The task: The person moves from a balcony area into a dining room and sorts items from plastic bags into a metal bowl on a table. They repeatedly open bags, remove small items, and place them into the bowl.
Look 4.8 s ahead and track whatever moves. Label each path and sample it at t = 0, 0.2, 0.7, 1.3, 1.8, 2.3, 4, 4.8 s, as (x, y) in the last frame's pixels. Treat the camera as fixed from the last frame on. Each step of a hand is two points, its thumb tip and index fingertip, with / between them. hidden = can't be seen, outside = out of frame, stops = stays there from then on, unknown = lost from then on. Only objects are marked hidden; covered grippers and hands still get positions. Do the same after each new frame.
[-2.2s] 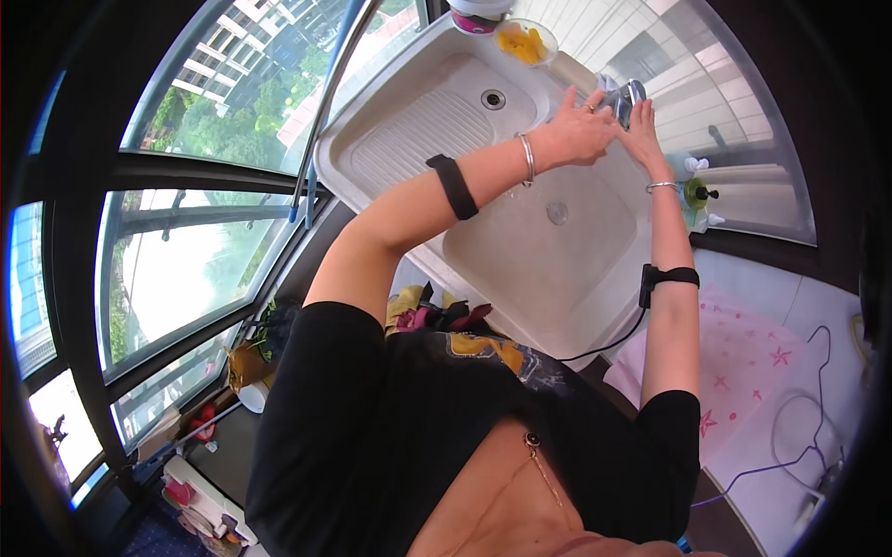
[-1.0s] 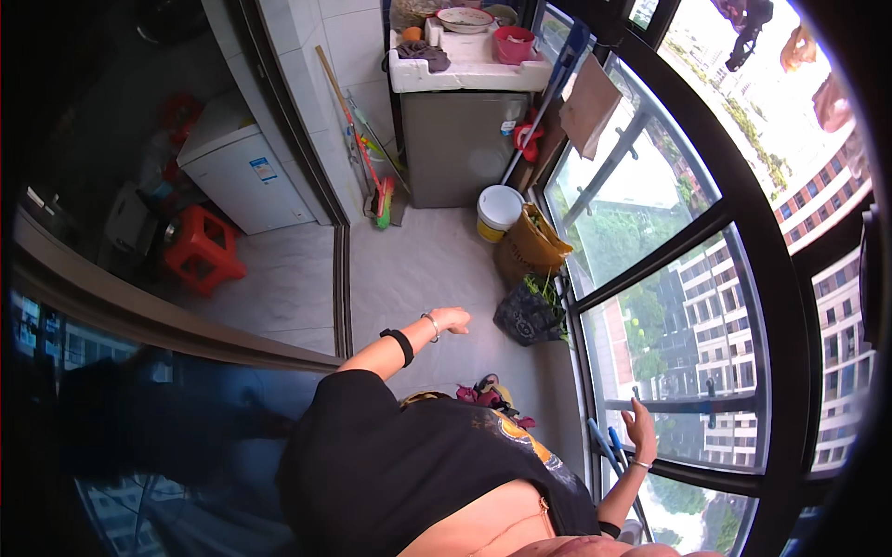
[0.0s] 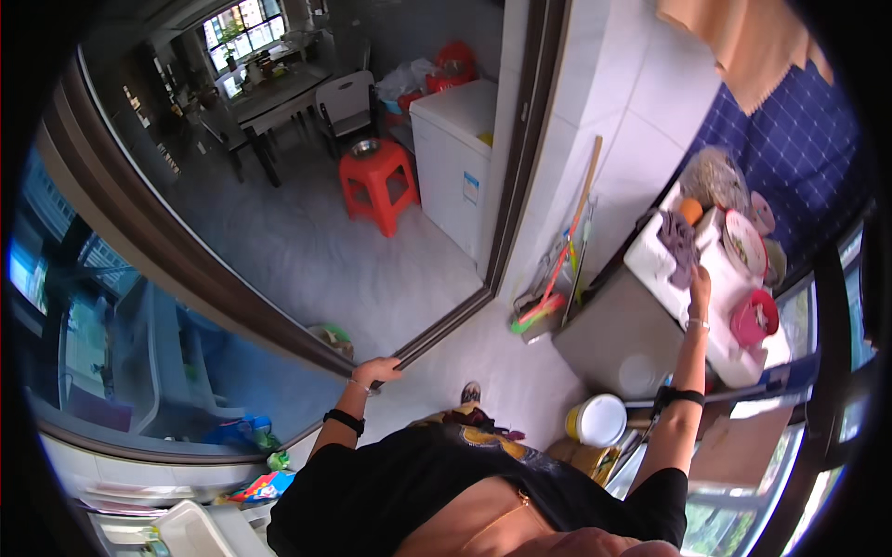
purple-gray cloth: (677, 242) (677, 242) (682, 238) (557, 252) (533, 219) (524, 253) (593, 267) (683, 248)
left hand: (401, 375)/(398, 365) (425, 345)/(421, 337) (505, 293)/(508, 279) (559, 204)/(571, 205) (567, 215)/(554, 213) (499, 198)/(517, 198) (613, 221)/(631, 226) (479, 300)/(473, 283)
right hand: (689, 266)/(693, 264) (695, 258)/(703, 266) (707, 219)/(706, 222) (589, 182)/(570, 194) (530, 216)/(532, 200) (511, 202)/(512, 184) (622, 277)/(640, 245) (582, 216)/(581, 201)

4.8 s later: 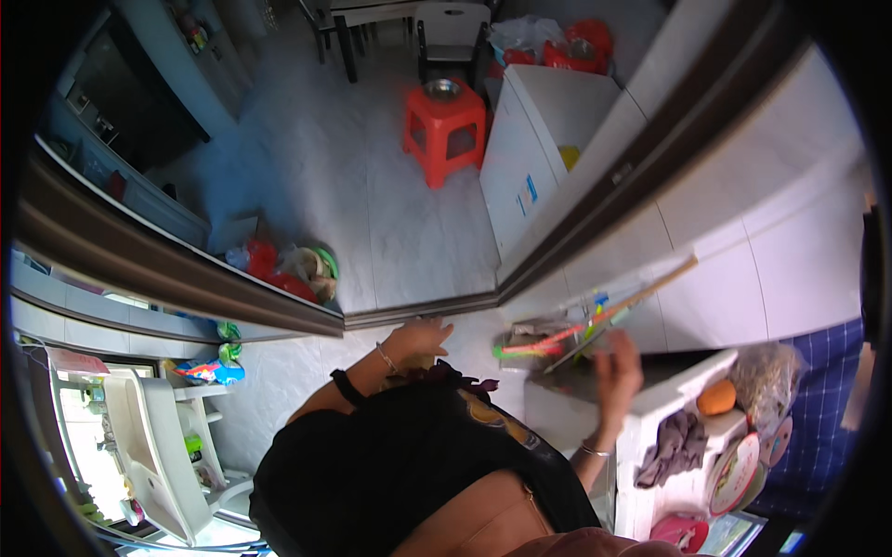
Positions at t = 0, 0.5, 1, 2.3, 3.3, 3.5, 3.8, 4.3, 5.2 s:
gray dining chair with black legs: (452, 36) (452, 36) (452, 36) (451, 44) (412, 46) (402, 46) (398, 56) (390, 58) (390, 58)
stainless steel bowl: (442, 91) (442, 91) (442, 91) (442, 91) (442, 91) (442, 91) (442, 91) (443, 110) (454, 3)
left hand: (440, 354)/(449, 328) (387, 231)/(391, 211) (341, 151)/(340, 143) (419, 23)/(416, 42) (375, 28)/(379, 32) (365, 29)/(369, 34) (365, 28)/(370, 35) (333, 36)/(336, 37) (428, 5)/(429, 11)
right hand: (600, 359)/(612, 340) (426, 207)/(424, 188) (412, 105)/(415, 101) (481, 18)/(481, 30) (417, 12)/(425, 16) (405, 8)/(414, 14) (406, 12)/(412, 20) (432, 124)/(429, 134) (457, 32)/(459, 36)

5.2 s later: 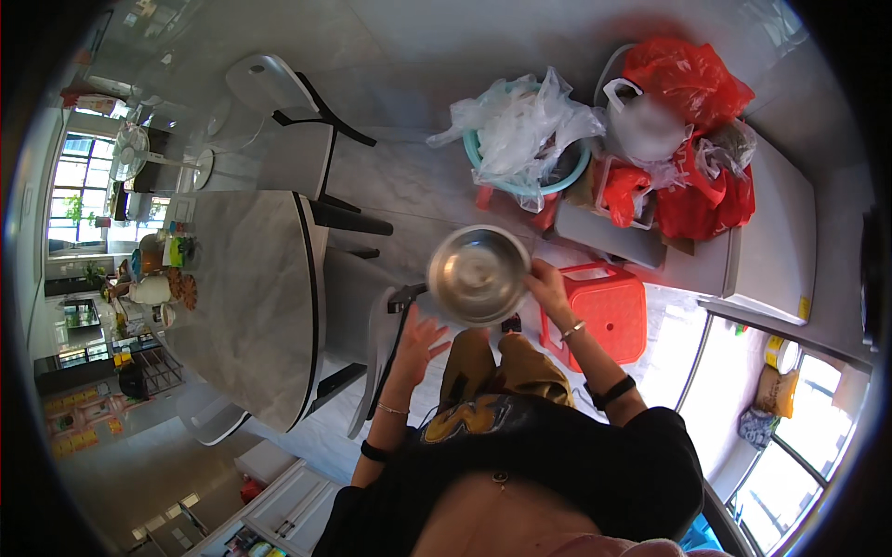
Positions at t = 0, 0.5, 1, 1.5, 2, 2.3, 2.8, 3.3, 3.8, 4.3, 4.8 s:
stainless steel bowl: (478, 276) (269, 274) (255, 281) (262, 293) (260, 270) stops
translucent white plastic bag: (524, 139) (507, 137) (503, 140) (480, 138) (461, 91) (461, 91) (461, 91) (461, 91) (461, 91) (461, 91) (473, 114)
thin clear plastic bag with dark contents: hidden (563, 117) (563, 117) (563, 117) (535, 116) (529, 98) (514, 56) (501, 47) (491, 45) (520, 108) (548, 135)
left hand: (429, 323)/(419, 309) (278, 304)/(285, 294) (264, 298)/(273, 289) (269, 308)/(280, 297) (388, 151)/(377, 146) (535, 129)/(515, 100) (498, 124)/(494, 102) (486, 112)/(495, 81) (487, 114)/(492, 79) (552, 186)/(573, 163) (483, 165)/(468, 143)
right hand: (521, 277)/(522, 271) (513, 157)/(519, 158) (516, 142)/(538, 121) (513, 209)/(513, 209) (544, 120)/(558, 119) (557, 125)/(561, 125) (514, 119)/(511, 123) (546, 78)/(544, 57) (537, 95)/(522, 93) (519, 123)/(514, 125) (555, 144)/(550, 150)

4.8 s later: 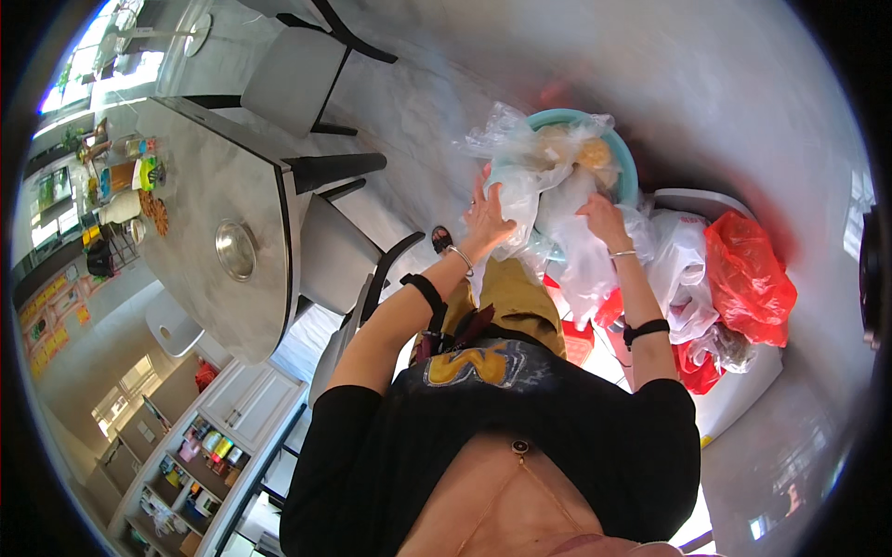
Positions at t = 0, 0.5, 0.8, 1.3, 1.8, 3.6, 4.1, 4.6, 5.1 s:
translucent white plastic bag: (516, 202) (528, 241) (539, 246) (540, 235) (516, 218) (529, 239) stops
thin clear plastic bag with dark contents: (583, 253) (600, 258) (577, 274) stops
clear plastic bag with pale contents: (513, 142) (513, 142) (513, 142) (513, 142) (513, 142) (553, 169) (567, 163) (570, 168) (572, 161)
left hand: (501, 217)/(497, 183) (538, 267)/(557, 246) (576, 289)/(591, 252) (577, 298)/(585, 254) (531, 235)/(542, 207) (513, 154)/(515, 162) (537, 196)/(537, 175) (538, 212)/(537, 187) (523, 183)/(526, 188)
right hand: (589, 214)/(581, 215) (600, 225)/(599, 222) (543, 220)/(535, 205) (596, 180)/(597, 149) (584, 177)/(586, 153) (594, 175)/(579, 162) (551, 179)/(544, 175) (563, 196)/(560, 193) (578, 180)/(577, 179)

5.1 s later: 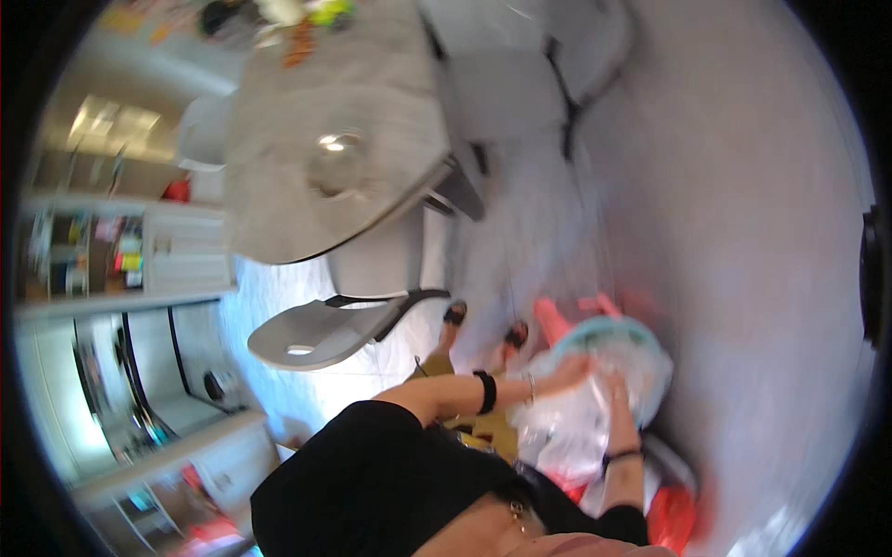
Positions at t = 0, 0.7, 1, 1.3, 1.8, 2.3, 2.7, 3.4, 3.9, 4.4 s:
translucent white plastic bag: (557, 425) (557, 425) (557, 425) (557, 425) (557, 425) (557, 425) (557, 425) (608, 374) (596, 378) (585, 378)
clear plastic bag with pale contents: (620, 369) (634, 357) stops
handful of pale seeds: hidden hidden hidden (358, 159) (337, 169) stops
left hand: (592, 364)/(589, 369) (530, 327)/(535, 317) (508, 316)/(513, 307) (498, 313)/(499, 313) (497, 312)/(506, 308) (491, 337)/(495, 329) (523, 377)/(541, 352) (625, 331)/(617, 332) (609, 359)/(629, 342) (560, 375)/(564, 368)
right hand: (609, 384)/(608, 382) (618, 302)/(615, 318) (485, 201)/(488, 212) (358, 147)/(358, 149) (354, 139)/(352, 132) (354, 135)/(346, 143) (509, 302)/(485, 285) (587, 416)/(593, 415) (570, 421)/(573, 422) (588, 426)/(589, 425)

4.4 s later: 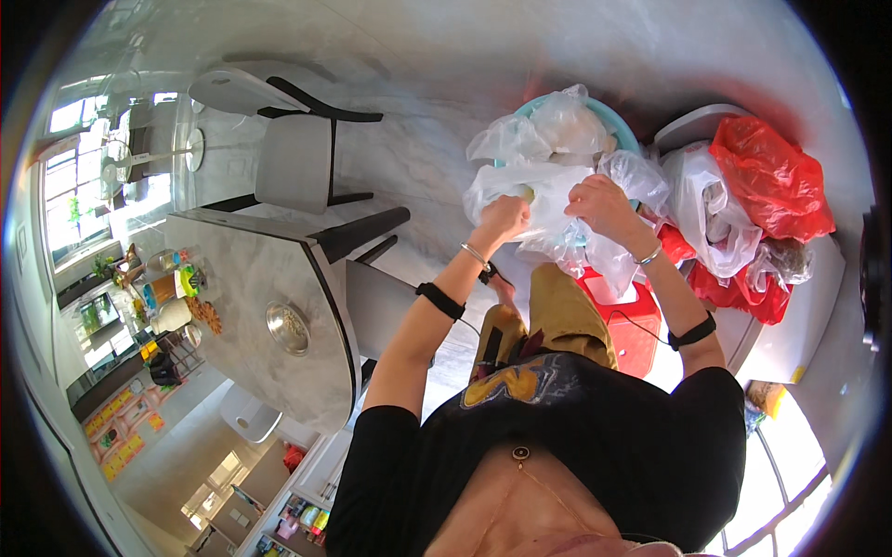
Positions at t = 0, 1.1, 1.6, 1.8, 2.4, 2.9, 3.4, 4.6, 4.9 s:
translucent white plastic bag: (532, 195) (529, 192) (546, 183) (561, 186) (556, 193) (552, 180) (564, 187) (571, 198) (571, 198)
left hand: (525, 217)/(523, 209) (493, 175)/(500, 177) (510, 185)/(510, 180) (546, 208)/(546, 195) (549, 205)/(548, 198) (549, 199)/(547, 189) (537, 184)/(539, 178) (592, 223)/(543, 176) (546, 199)/(515, 170)
right hand: (577, 213)/(575, 213) (539, 211)/(542, 191) (529, 194)/(525, 189) (531, 192)/(529, 188) (549, 185)/(548, 182) (551, 183)/(550, 181) (553, 178)/(553, 177) (565, 169)/(567, 168) (572, 172)/(577, 177)

